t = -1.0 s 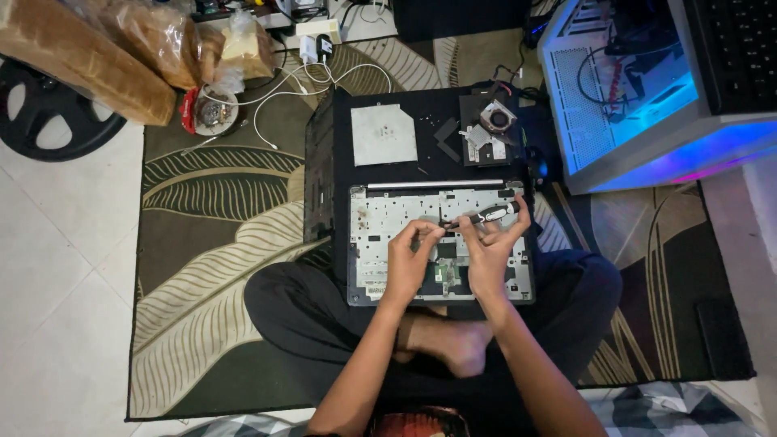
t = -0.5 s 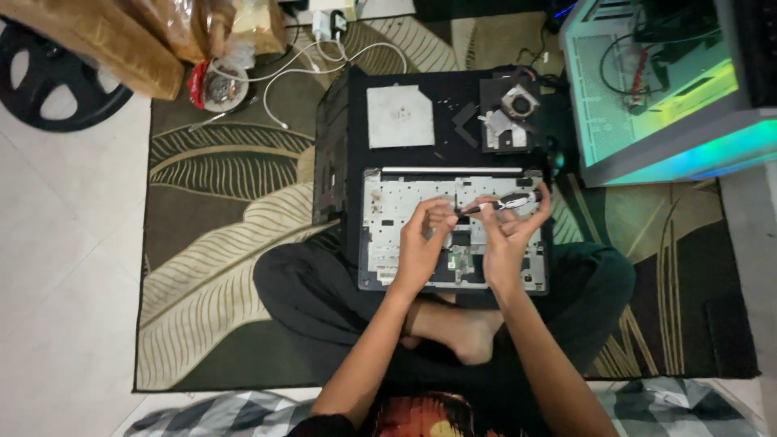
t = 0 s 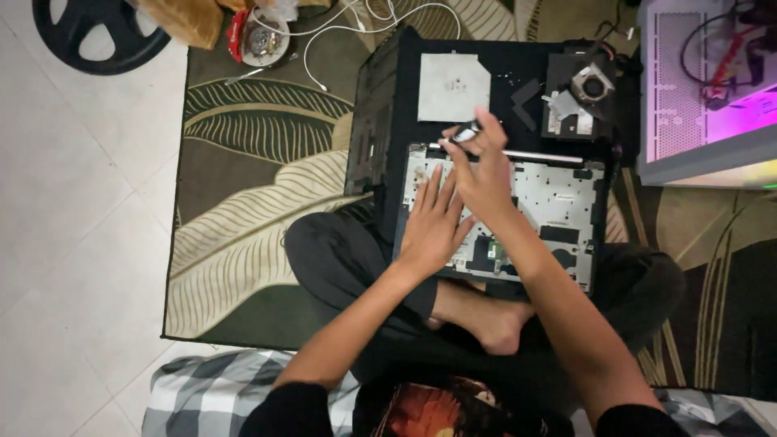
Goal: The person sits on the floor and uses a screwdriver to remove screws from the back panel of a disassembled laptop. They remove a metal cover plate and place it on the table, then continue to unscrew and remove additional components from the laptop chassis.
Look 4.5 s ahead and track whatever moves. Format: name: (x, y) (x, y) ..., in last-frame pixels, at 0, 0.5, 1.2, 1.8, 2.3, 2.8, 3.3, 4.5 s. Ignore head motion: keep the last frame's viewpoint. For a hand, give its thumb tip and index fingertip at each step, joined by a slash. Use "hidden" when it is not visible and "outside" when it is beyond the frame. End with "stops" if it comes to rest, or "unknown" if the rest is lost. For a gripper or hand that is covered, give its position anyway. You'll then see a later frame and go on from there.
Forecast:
black and silver screwdriver: (464, 134) (424, 134) stops
right hand: (451, 146)/(484, 109) (420, 147)/(433, 112) (416, 143)/(423, 110) (416, 147)/(434, 110) (413, 146)/(416, 112) (410, 146)/(428, 109) (421, 151)/(429, 117) (411, 146)/(418, 113)

